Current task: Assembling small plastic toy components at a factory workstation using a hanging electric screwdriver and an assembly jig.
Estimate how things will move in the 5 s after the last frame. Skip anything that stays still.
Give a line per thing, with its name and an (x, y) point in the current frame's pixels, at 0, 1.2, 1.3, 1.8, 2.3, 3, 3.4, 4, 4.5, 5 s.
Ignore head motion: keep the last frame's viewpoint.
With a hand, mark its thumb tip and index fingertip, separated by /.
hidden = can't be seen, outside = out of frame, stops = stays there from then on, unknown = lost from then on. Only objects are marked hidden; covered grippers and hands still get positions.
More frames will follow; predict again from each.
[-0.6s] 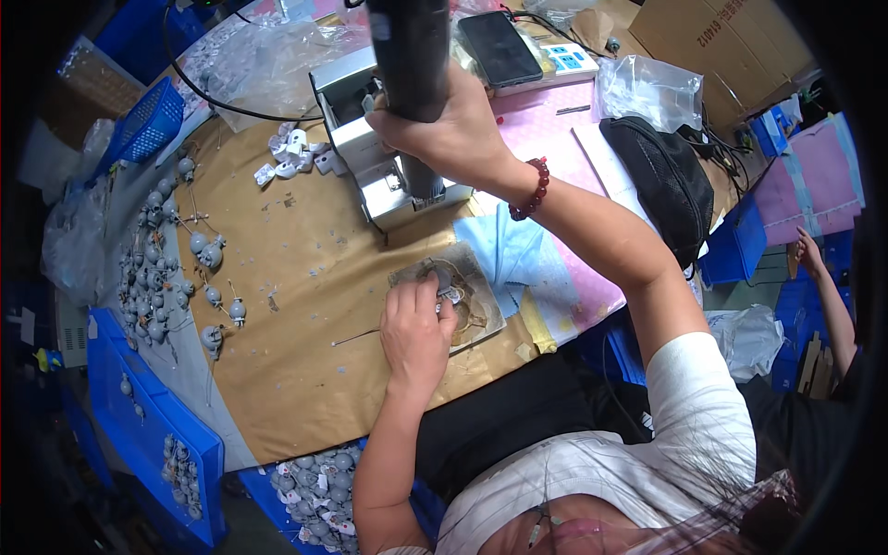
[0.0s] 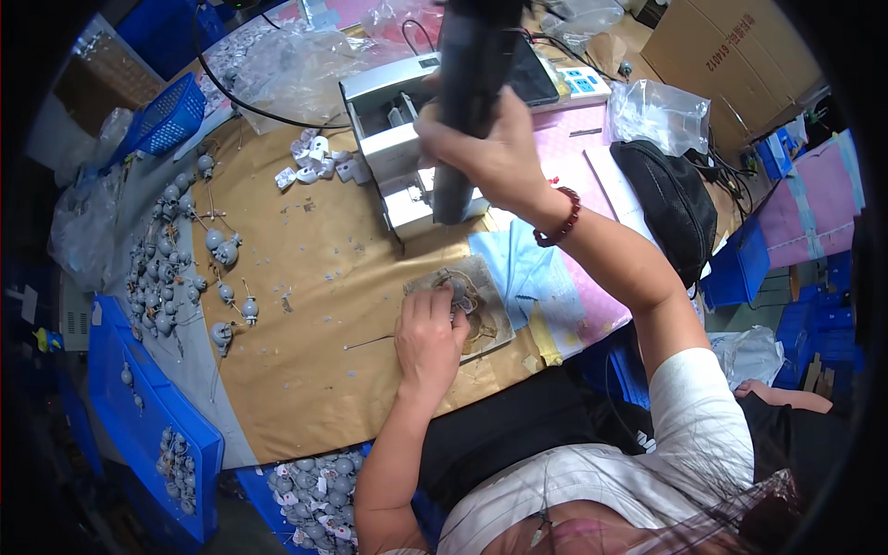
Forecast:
black electric screwdriver: (469, 94) (482, 55) (464, 37) (463, 36) (486, 25) (459, 70) (450, 116) (496, 213) (507, 241) (517, 264)
right hand: (410, 132)/(432, 103) (469, 77)/(464, 62) (448, 53)/(448, 47) (453, 56)/(441, 45) (472, 44)/(458, 29) (393, 104)/(415, 77) (404, 159)/(404, 114) (438, 270)/(427, 194) (449, 304)/(437, 252) (455, 316)/(447, 270)

